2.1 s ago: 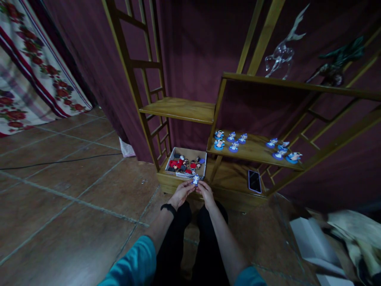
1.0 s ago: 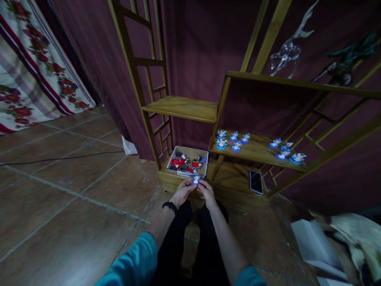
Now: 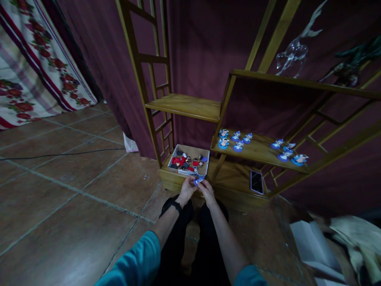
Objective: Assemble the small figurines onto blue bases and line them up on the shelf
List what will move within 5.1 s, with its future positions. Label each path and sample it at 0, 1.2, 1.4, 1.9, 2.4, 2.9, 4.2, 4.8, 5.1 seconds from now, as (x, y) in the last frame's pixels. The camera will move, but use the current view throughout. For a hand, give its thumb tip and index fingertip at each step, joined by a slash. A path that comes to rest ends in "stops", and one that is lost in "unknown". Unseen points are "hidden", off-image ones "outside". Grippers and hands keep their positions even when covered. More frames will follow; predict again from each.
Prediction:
left hand: (199, 188)/(195, 180) (194, 184)/(195, 180) (193, 183)/(194, 181) (191, 182)/(193, 181) (193, 183)/(191, 180) (194, 184)/(191, 180) stops

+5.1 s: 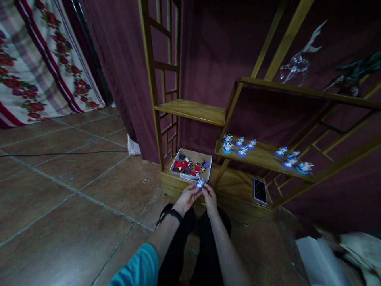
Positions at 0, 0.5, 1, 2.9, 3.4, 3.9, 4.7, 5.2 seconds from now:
small white figurine on a blue-violet base: (200, 184) (203, 184) (206, 184) (271, 148) (266, 145) stops
right hand: (204, 189)/(203, 184) (207, 189)/(206, 184) (210, 191)/(209, 185) (269, 149)/(273, 147) (263, 146)/(268, 146) (264, 146)/(268, 146) (264, 148)/(273, 145) (249, 145)/(255, 143)

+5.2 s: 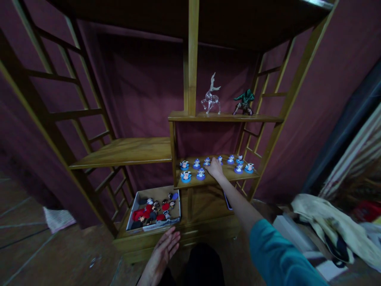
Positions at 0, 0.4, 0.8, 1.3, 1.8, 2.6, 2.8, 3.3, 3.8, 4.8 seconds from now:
small white figurine without a base: (150, 202) (150, 202) (150, 202) (150, 202) (150, 202) (150, 202) (150, 202) (150, 202) (150, 202) (161, 203)
left hand: (171, 237)/(174, 228) (171, 237)/(174, 228) (171, 236)/(174, 228) (172, 235)/(174, 227) (171, 236)/(174, 228) (162, 240)/(161, 230) (151, 244)/(148, 236) (134, 214)/(130, 212) (128, 210)/(124, 207) unknown
right hand: (206, 166)/(210, 161) (207, 165)/(210, 161) (208, 166)/(211, 161) (219, 164)/(225, 159) (219, 164)/(223, 161) (212, 196)/(210, 189) (194, 222)/(190, 220) (169, 212)/(167, 212) (152, 203)/(152, 203) (158, 204)/(158, 202)

